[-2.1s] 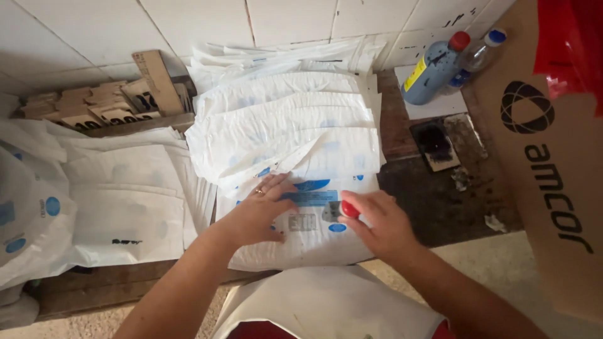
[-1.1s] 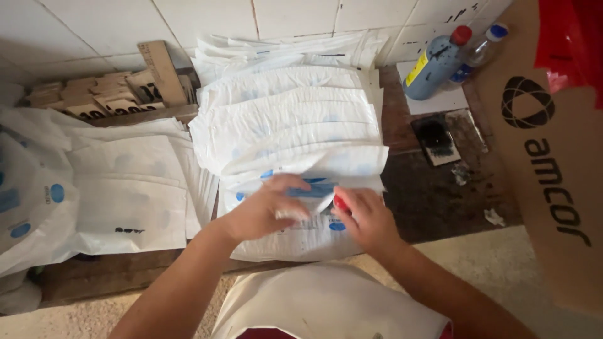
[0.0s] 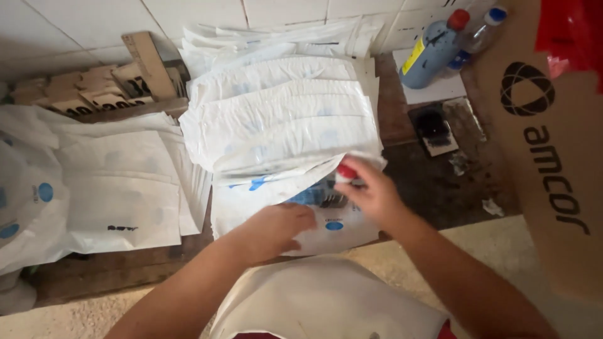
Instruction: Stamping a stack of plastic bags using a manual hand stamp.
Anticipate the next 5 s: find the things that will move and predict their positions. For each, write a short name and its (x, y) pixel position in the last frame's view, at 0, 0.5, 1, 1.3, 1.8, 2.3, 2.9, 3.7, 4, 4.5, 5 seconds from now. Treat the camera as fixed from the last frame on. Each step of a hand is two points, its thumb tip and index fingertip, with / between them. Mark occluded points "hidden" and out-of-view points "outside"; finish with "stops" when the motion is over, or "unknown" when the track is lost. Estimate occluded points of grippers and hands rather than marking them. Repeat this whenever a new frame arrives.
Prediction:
hand stamp with red knob: (340, 185) (465, 102) (443, 103) (453, 97) (333, 216) (392, 177) (368, 216) (373, 165) (350, 214) (341, 176) (346, 204)
white plastic bag with blue print: (306, 212) (311, 190) (301, 139) (302, 142) (297, 147) (297, 147) hidden hidden hidden hidden hidden
white plastic bag with blue print: hidden (302, 202) (302, 202) (302, 202) (302, 202) (305, 208) (297, 166) (290, 178) hidden hidden hidden
white plastic bag with blue print: hidden hidden hidden hidden hidden hidden (299, 216) (303, 212) (299, 169) (291, 173) hidden
white plastic bag with blue print: hidden hidden hidden hidden hidden hidden hidden hidden (300, 213) (300, 213) (297, 160)
left hand: (307, 245)/(316, 226) (291, 201)/(268, 215) (294, 184)/(277, 146) (287, 211)/(296, 173) (288, 223)/(298, 198) (294, 234)/(294, 222) (284, 184)/(284, 187) (288, 217)/(293, 213) (281, 180)/(276, 189) (293, 229)/(299, 213) (281, 178)/(280, 180)
right hand: (333, 188)/(340, 162) (478, 107)/(494, 77) (451, 106)/(456, 82) (461, 98)/(471, 71) (335, 224)/(332, 202) (405, 190)/(423, 155) (376, 224)/(385, 195) (383, 160)/(393, 135) (354, 225)/(360, 194) (344, 177)/(351, 149) (349, 216)/(355, 189)

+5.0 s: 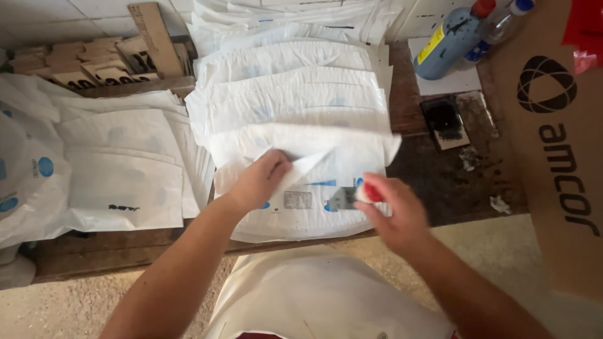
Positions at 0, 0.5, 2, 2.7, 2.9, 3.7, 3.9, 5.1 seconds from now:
hand stamp with red knob: (355, 196) (360, 154) (364, 149) (373, 126) (389, 138) (352, 150) (331, 143) (410, 92)
white plastic bag with blue print: (306, 149) (295, 158) hidden hidden hidden hidden hidden hidden
white plastic bag with blue print: hidden hidden (308, 163) (307, 163) (308, 164) (309, 138) (304, 138) hidden
left hand: (288, 166)/(287, 168) (294, 223)/(305, 200) (275, 175)/(308, 138) (296, 179)/(295, 171) (297, 189)/(302, 167) (294, 138)/(292, 142) (295, 144)/(295, 144) (292, 176)/(293, 165)
right hand: (357, 208)/(365, 181) (365, 159)/(377, 130) (366, 155)/(373, 126) (381, 130)/(399, 93) (400, 143)/(418, 107) (350, 159)/(358, 134) (330, 148)/(333, 124) (418, 99)/(440, 65)

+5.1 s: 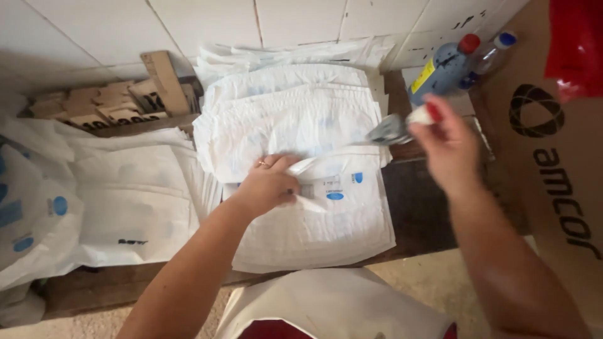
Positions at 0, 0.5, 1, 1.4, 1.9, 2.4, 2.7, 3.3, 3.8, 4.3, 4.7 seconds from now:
hand stamp with red knob: (403, 124) (451, 126) (427, 127) (330, 175) (374, 164) (346, 181) (348, 162) (349, 142) (461, 122) (450, 122) (344, 172)
white plastic bag with blue print: (309, 188) (316, 174) (310, 166) (309, 161) hidden hidden hidden hidden hidden hidden hidden
white plastic bag with blue print: hidden hidden (306, 188) (306, 188) (307, 187) (309, 169) (305, 154) hidden hidden hidden hidden
white plastic bag with blue print: hidden hidden hidden hidden hidden hidden (306, 180) (306, 180) (311, 178) (306, 156) (303, 152)
left hand: (294, 204)/(295, 193) (291, 179)/(290, 183) (289, 173)/(288, 173) (296, 189)/(300, 184) (295, 210)/(294, 189) (295, 172)/(292, 169) (292, 158)/(287, 157) (303, 210)/(307, 182) (286, 199)/(299, 190) (297, 167)/(295, 168) (290, 156)/(290, 151)
right hand: (411, 131)/(430, 99) (459, 127)/(468, 104) (435, 125)/(449, 99) (329, 180)/(328, 161) (384, 167)/(396, 136) (344, 188)/(349, 166) (348, 168)/(354, 146) (349, 149)/(359, 123) (468, 125)/(476, 101) (451, 124)/(465, 102) (341, 178)/(345, 155)

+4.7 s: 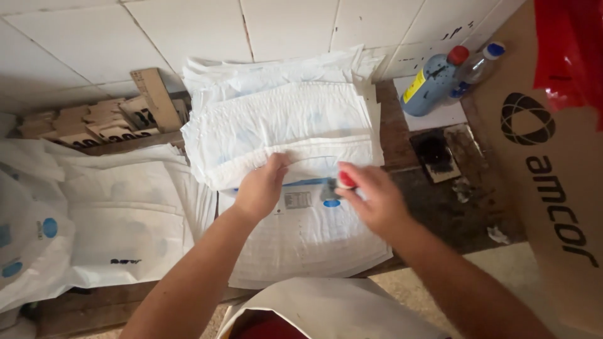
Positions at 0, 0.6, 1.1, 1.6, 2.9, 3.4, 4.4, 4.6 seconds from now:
hand stamp with red knob: (338, 186) (362, 175) (336, 173) (333, 198) (444, 133) (372, 196) (335, 214) (331, 209)
white plastic bag with blue print: (300, 198) (301, 191) (296, 173) hidden hidden hidden hidden hidden
white plastic bag with blue print: hidden hidden (302, 205) (301, 172) hidden hidden hidden hidden
white plastic bag with blue print: hidden hidden hidden (300, 211) (312, 196) (308, 183) hidden hidden
white plastic bag with blue print: hidden hidden hidden hidden hidden (303, 216) (300, 178) (300, 177)
left hand: (284, 170)/(284, 165) (292, 196)/(291, 193) (291, 226)/(295, 207) (289, 180)/(290, 176) (289, 239)/(297, 210) (295, 192)/(297, 189) (289, 187)/(287, 184) (318, 240)/(322, 235)
right hand: (335, 192)/(339, 169) (372, 181)/(382, 148) (335, 177)/(340, 153) (330, 204)/(330, 185) (445, 134)/(455, 113) (377, 201)/(388, 172) (336, 220)/(336, 200) (328, 215)/(330, 195)

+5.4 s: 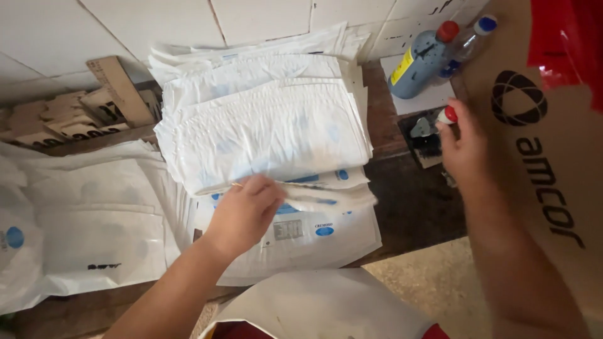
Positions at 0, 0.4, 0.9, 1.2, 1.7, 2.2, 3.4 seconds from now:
hand stamp with red knob: (433, 122) (433, 110) (322, 215) (325, 197) (317, 221) (385, 163) (441, 109)
white plastic bag with blue print: (301, 196) (292, 165) (284, 166) (287, 171) hidden hidden hidden
white plastic bag with blue print: (294, 228) (294, 228) (294, 228) (286, 233) (271, 193) (272, 214) hidden
white plastic bag with blue print: hidden hidden hidden hidden (287, 228) (296, 232) (290, 186)
left hand: (274, 200)/(280, 198) (273, 188)/(266, 163) (270, 249)/(281, 209) (275, 240)/(277, 226) (264, 193)/(263, 187) (280, 238)/(285, 232) (268, 201)/(269, 198)
right hand: (441, 125)/(448, 101) (438, 113)/(447, 88) (325, 223)/(325, 199) (325, 202)/(328, 177) (318, 229)/(316, 209) (390, 168)/(405, 137) (446, 109)/(452, 82)

